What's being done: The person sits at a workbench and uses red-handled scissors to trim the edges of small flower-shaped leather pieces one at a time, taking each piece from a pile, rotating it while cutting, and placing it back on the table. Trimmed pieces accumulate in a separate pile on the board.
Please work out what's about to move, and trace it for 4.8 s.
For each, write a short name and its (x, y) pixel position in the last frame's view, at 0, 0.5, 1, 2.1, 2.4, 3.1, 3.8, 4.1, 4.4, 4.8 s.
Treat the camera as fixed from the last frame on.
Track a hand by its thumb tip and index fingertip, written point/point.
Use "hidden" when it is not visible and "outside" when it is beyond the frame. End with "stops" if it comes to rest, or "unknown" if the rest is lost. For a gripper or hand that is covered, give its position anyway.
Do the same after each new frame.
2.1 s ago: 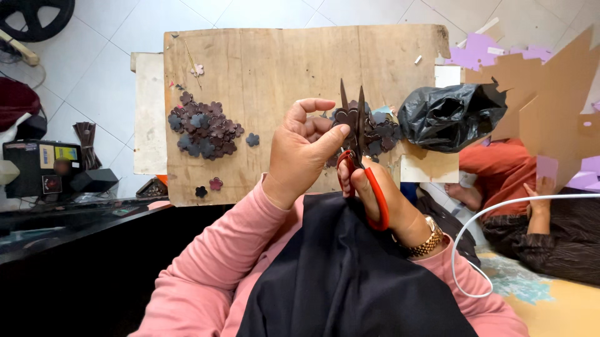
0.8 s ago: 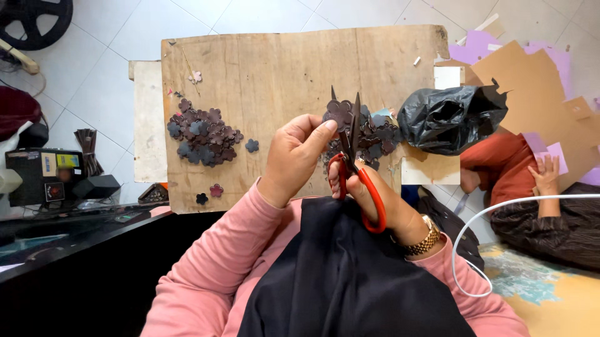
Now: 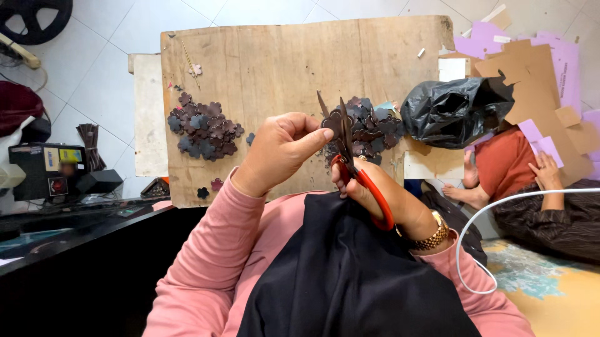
red-handled scissors: (348, 157) (349, 159) (349, 160) (360, 154) (408, 111) (357, 84) (239, 109) (189, 118) (169, 126) (163, 122)
dark brown leather flower piece: (337, 124) (337, 128) (337, 126) (328, 104) (343, 112) (305, 108) (205, 128) (177, 149) (162, 159) (154, 152)
left hand: (327, 134)/(323, 141) (329, 137)/(323, 145) (326, 136)/(324, 141) (321, 118)/(327, 115) (334, 127)/(335, 122) (302, 114)/(307, 112) (204, 134)/(205, 127) (181, 155)/(177, 151) (168, 167)/(167, 164) (159, 161)/(160, 157)
right hand: (348, 186)/(335, 179) (347, 192)/(335, 180) (354, 186)/(341, 184) (356, 176)/(344, 176) (360, 126)/(364, 128) (321, 117)/(329, 107) (229, 137)/(230, 130) (183, 148)/(183, 137) (165, 157)/(163, 143) (155, 152)/(153, 139)

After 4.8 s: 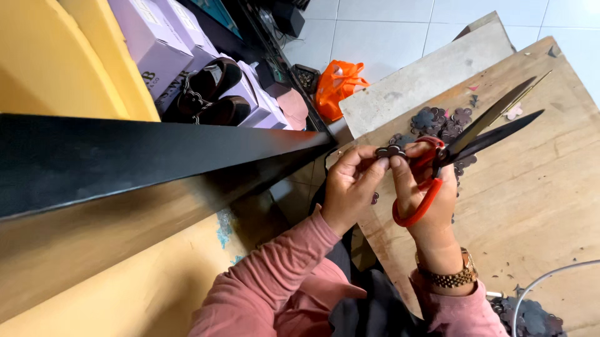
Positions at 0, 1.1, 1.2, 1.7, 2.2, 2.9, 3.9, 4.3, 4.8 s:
red-handled scissors: (442, 157) (501, 173) (523, 195) outside outside outside outside outside outside
dark brown leather flower piece: (391, 154) (444, 167) (465, 181) (573, 290) (574, 331) outside outside outside outside
left hand: (383, 163)/(386, 158) (443, 150)/(446, 134) (476, 196)/(479, 183) (571, 284)/(576, 280) (570, 332)/(581, 327) outside outside outside outside
right hand: (395, 160)/(410, 150) (444, 172)/(462, 164) (467, 189)/(485, 182) (581, 317)/outside outside outside/(435, 336) outside outside outside

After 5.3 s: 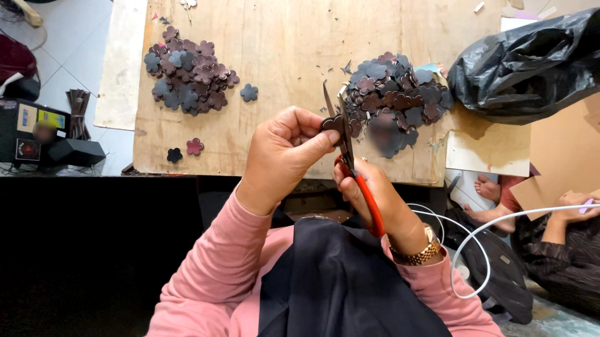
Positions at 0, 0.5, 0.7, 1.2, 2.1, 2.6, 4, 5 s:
red-handled scissors: (348, 157) (351, 160) (348, 160) (345, 163) (343, 163) (341, 159) (388, 107) (338, 154)
dark brown leather flower piece: (335, 127) (326, 121) (331, 121) (336, 129) (336, 129) (338, 128) (320, 119) (324, 127)
left hand: (331, 137)/(326, 129) (319, 127)/(325, 111) (321, 127)/(319, 120) (323, 136)/(319, 123) (323, 136)/(311, 125) (326, 137)/(312, 125) (313, 130)/(311, 125) (318, 136)/(310, 133)
right hand: (343, 180)/(335, 177) (352, 187)/(334, 182) (345, 191)/(332, 177) (341, 196)/(332, 180) (346, 192)/(334, 189) (343, 189)/(328, 181) (339, 132)/(349, 124) (314, 187)/(321, 163)

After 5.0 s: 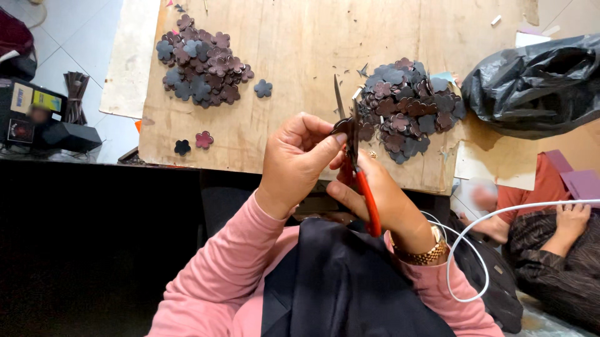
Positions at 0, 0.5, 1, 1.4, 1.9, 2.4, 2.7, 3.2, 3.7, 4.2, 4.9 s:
red-handled scissors: (354, 157) (355, 163) (354, 160) (378, 145) (352, 161) (349, 164) (347, 163) (347, 162) (341, 163) (338, 158) (351, 168)
dark brown leather flower piece: (347, 130) (349, 132) (347, 129) (344, 123) (335, 128) (339, 129) (341, 133) (341, 129) (339, 131) (338, 131) (344, 168)
left hand: (339, 139)/(332, 135) (339, 143)/(331, 140) (341, 142)/(331, 139) (337, 134)/(329, 131) (326, 132)/(326, 123) (334, 139)/(326, 119) (333, 137)/(329, 130) (336, 137)/(329, 123) (331, 137)/(327, 128) (328, 137)/(325, 129) (339, 172)/(342, 166)
right hand: (329, 189)/(336, 166) (340, 191)/(332, 172) (351, 183)/(337, 180) (359, 162)/(346, 165) (329, 194)/(328, 168) (325, 195)/(327, 172) (325, 192)/(328, 177) (323, 188)/(327, 174) (316, 190)/(322, 175) (312, 189)/(324, 175) (338, 197)/(324, 192)

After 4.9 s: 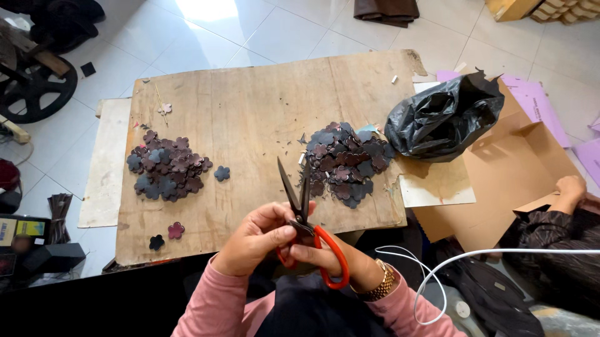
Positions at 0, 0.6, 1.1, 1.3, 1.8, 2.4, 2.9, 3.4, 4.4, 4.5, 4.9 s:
red-handled scissors: (302, 223) (289, 234) (311, 211) (301, 218) (301, 221) (301, 223) (300, 221) (301, 220) (297, 229) stops
dark brown leather flower piece: (292, 225) (285, 237) (272, 188) (280, 187) (286, 193) (287, 193) (287, 193) (285, 191) (278, 197) stops
left hand: (288, 229)/(290, 224) (284, 236)/(282, 232) (261, 194)/(262, 188) (269, 194)/(270, 187) (277, 201)/(274, 196) (280, 204)/(275, 202) (281, 204)/(275, 202) (279, 201)/(274, 197) (272, 209)/(273, 209) stops
right hand: (295, 251)/(285, 250) (300, 269)/(281, 249) (318, 242)/(293, 222) (306, 250)/(287, 222) (303, 255)/(288, 223) (303, 253)/(287, 231) (307, 246)/(290, 233) (307, 241)/(293, 240) (303, 254)/(291, 246) (305, 255)/(292, 244) (305, 253)/(295, 251)

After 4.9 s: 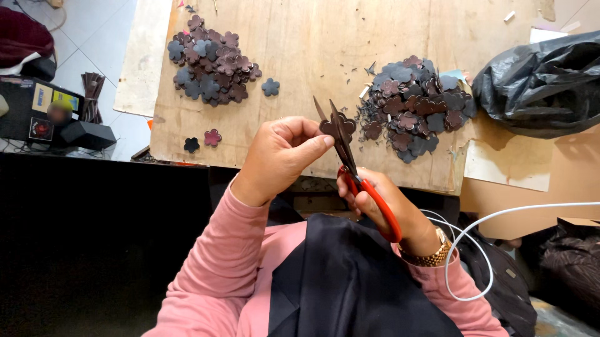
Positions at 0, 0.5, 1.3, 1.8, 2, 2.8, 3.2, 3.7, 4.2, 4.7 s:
red-handled scissors: (352, 170) (350, 169) (352, 164) (420, 128) (417, 126) (409, 127) (406, 131) (419, 129) (417, 133) (361, 152)
dark brown leather flower piece: (337, 128) (340, 129) (330, 108) (361, 128) (358, 130) (354, 128) (350, 129) (347, 125) (342, 124) (337, 117)
left hand: (326, 139)/(327, 140) (329, 142)/(331, 140) (325, 128)/(330, 118) (355, 146)/(353, 141) (351, 141)/(350, 135) (346, 134)/(347, 127) (345, 136)/(350, 132) (343, 133)/(345, 130) (336, 128)/(341, 124) (330, 128)/(331, 116)
right hand: (364, 198)/(340, 191) (356, 196)/(337, 192) (358, 193)/(340, 185) (367, 141)/(378, 132) (364, 143)/(377, 133) (361, 144)/(375, 138) (359, 143)/(374, 137) (365, 144)/(379, 139) (360, 147)/(375, 139) (335, 180)/(346, 160)

